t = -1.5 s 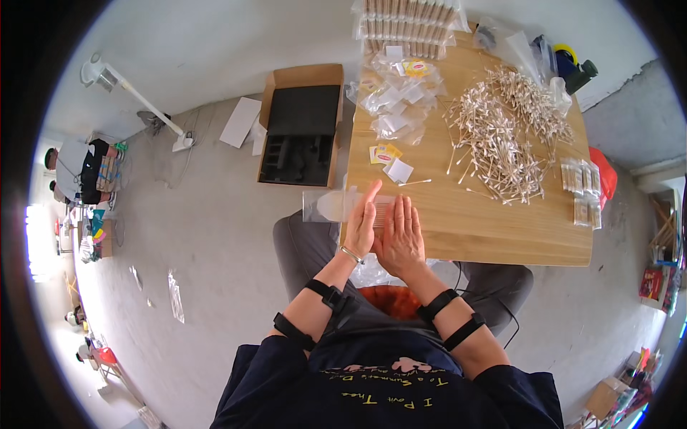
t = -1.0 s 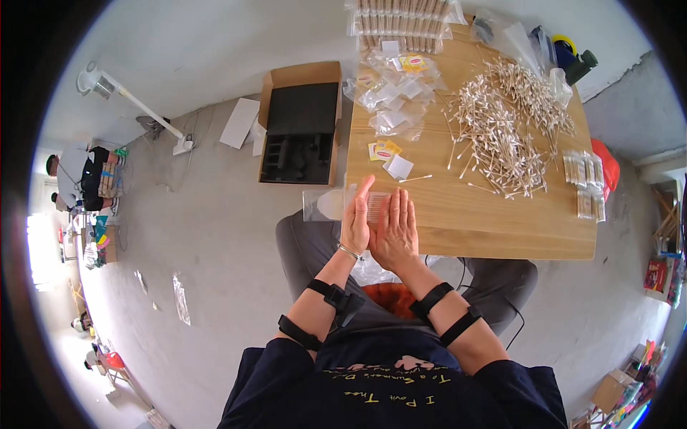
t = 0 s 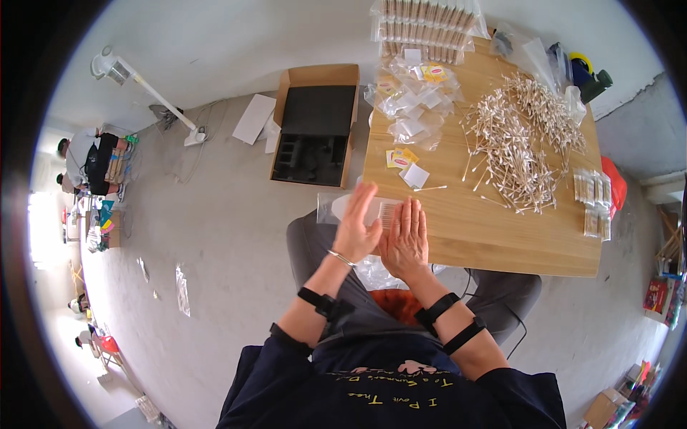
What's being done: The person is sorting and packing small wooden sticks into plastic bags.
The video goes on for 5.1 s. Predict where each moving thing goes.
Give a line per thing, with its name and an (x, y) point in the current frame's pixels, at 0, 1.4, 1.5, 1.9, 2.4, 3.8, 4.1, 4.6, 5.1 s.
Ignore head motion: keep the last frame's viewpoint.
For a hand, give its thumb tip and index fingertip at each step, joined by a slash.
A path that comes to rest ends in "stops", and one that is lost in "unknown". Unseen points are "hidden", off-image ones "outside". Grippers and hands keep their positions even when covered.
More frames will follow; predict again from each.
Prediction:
clear plastic bag: (336, 208) (336, 208) (338, 207) (337, 208) (346, 209) hidden (353, 208) stops
bunch of cotton swabs: (390, 214) (352, 209) (350, 209) (346, 208) (350, 210) hidden (355, 208) stops
yellow and white label card: (415, 177) (415, 177) (415, 177) (415, 177) (415, 177) (414, 174) (415, 177) (414, 184) (430, 168)
left hand: (382, 219)/(372, 186) (339, 202)/(330, 176) (333, 196)/(325, 177) (347, 195)/(350, 198) (348, 194)/(348, 199) unknown
right hand: (382, 236)/(400, 204) (347, 233)/(369, 196) (346, 233)/(368, 196) (341, 232)/(365, 196) (360, 238)/(385, 206) (414, 189)/(422, 172) (418, 193)/(423, 179) (415, 196)/(422, 188) (438, 173)/(437, 176)

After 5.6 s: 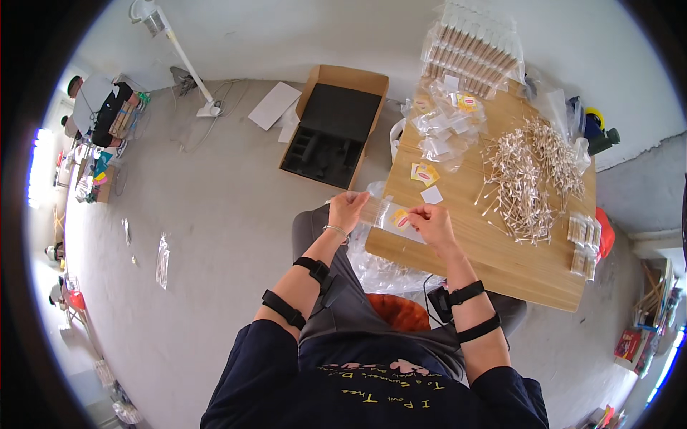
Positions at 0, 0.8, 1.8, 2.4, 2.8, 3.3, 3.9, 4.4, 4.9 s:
yellow and white label card: (403, 219) (388, 214) (378, 213) (374, 213) stops
white label card: (432, 195) (432, 195) (432, 195) (432, 195) (432, 195) (428, 189) (419, 179) stops
single cotton swab: (445, 206) (445, 206) (445, 206) (445, 206) (442, 235) (441, 235) (449, 237) (439, 245) hidden
bunch of cotton swabs: hidden hidden hidden hidden hidden hidden hidden (489, 222) (447, 232)
right hand: (408, 215)/(408, 214) (398, 206)/(395, 205) (390, 208)/(391, 201) (387, 208)/(389, 199) (441, 238)/(445, 231) (437, 237)/(439, 235) (454, 230)/(461, 220) (471, 222)/(474, 219) (468, 219)/(477, 207)

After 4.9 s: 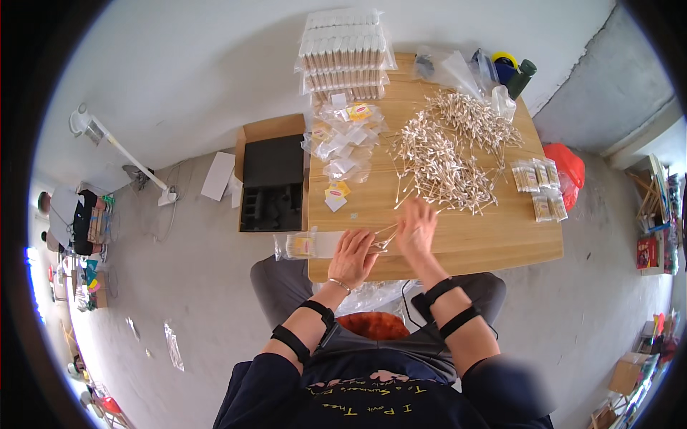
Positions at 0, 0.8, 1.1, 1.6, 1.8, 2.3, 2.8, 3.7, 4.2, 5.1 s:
bunch of cotton swabs: (384, 238) (382, 248) (386, 246) (373, 242) (376, 242) (382, 243) (384, 241) (382, 243) (370, 246) (368, 254)
left hand: (372, 255)/(372, 236) (376, 256)/(376, 244) (377, 255)/(377, 245) (374, 255)/(367, 229) (375, 254)/(365, 225) (377, 254)/(369, 228) (378, 254)/(379, 238) (377, 255)/(376, 244) (364, 244)/(353, 228) (372, 221)/(367, 213)
right hand: (402, 218)/(406, 203) (392, 225)/(387, 217) (416, 210)/(414, 201) (381, 233)/(372, 223) (392, 231)/(383, 221) (402, 243)/(399, 237) (407, 241)/(407, 238) (397, 230)/(396, 227) (380, 234)/(382, 232) (380, 226)/(384, 225)

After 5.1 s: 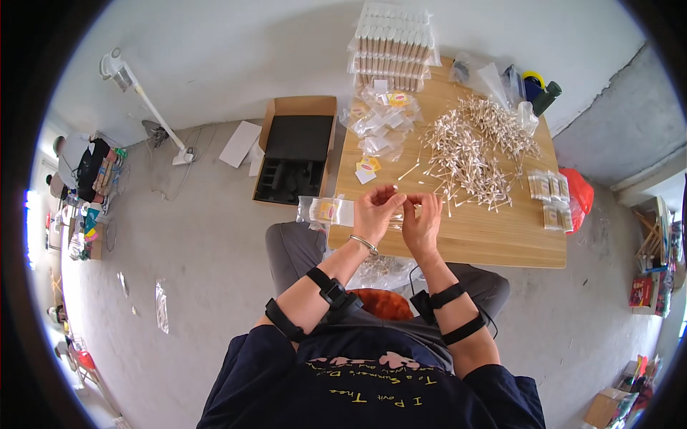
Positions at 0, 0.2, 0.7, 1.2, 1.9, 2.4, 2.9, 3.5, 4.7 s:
single cotton swab: (399, 196) (402, 196) (402, 204) (386, 241) hidden hidden hidden hidden hidden
single cotton swab: hidden hidden hidden hidden hidden hidden hidden (404, 203) (383, 259)
left hand: (401, 194)/(396, 187) (401, 188)/(400, 185) (396, 191)/(404, 194) (382, 229)/(381, 234) (381, 235)/(384, 223) (388, 231)/(390, 221) (389, 231)/(392, 222) (403, 198)/(400, 196) (379, 255)/(374, 259)
right hand: (406, 201)/(410, 200) (406, 202)/(410, 203) (404, 213)/(405, 209) (390, 254)/(391, 250) (433, 212)/(431, 207) (414, 200)/(415, 198) (401, 213)/(403, 211) (404, 212)/(408, 209) (388, 263)/(388, 263)

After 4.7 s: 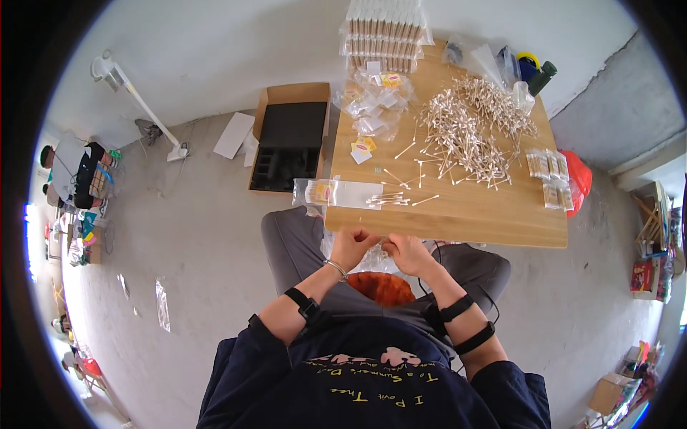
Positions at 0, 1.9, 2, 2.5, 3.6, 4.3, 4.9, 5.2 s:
bunch of cotton swabs: (389, 199) (388, 194) (390, 195) (392, 195) (387, 193) (371, 191) stops
left hand: (376, 237)/(371, 241) (381, 208)/(384, 189) (381, 209)/(384, 189) (383, 210)/(384, 189) (376, 204)/(378, 180) (361, 193)/(362, 176) stops
right hand: (386, 244)/(386, 244) (399, 198)/(396, 192) (403, 195)/(400, 190) (404, 187)/(404, 184) (396, 223)/(399, 209) (371, 212)/(386, 178) stops

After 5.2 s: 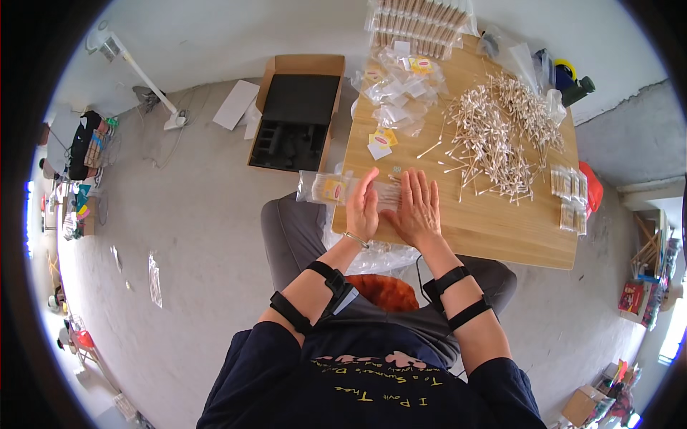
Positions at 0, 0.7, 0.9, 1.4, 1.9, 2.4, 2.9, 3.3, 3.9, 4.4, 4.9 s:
left hand: (374, 189)/(375, 170) (375, 183)/(376, 165) (380, 185)/(382, 168) (376, 182)/(377, 167) (376, 186)/(378, 169) (379, 188)/(381, 171) (377, 185)/(381, 168) (377, 186)/(382, 170) (374, 186)/(382, 170) (360, 178)/(376, 167) (367, 181)/(380, 167)
right hand: (387, 211)/(407, 174) (381, 221)/(395, 184) (381, 221)/(394, 184) (376, 229)/(392, 191) (427, 194)/(438, 174) (409, 194)/(416, 174) (408, 194)/(405, 181) (412, 189)/(411, 173) (416, 185)/(408, 176) (393, 215)/(410, 178) (404, 198)/(415, 176)

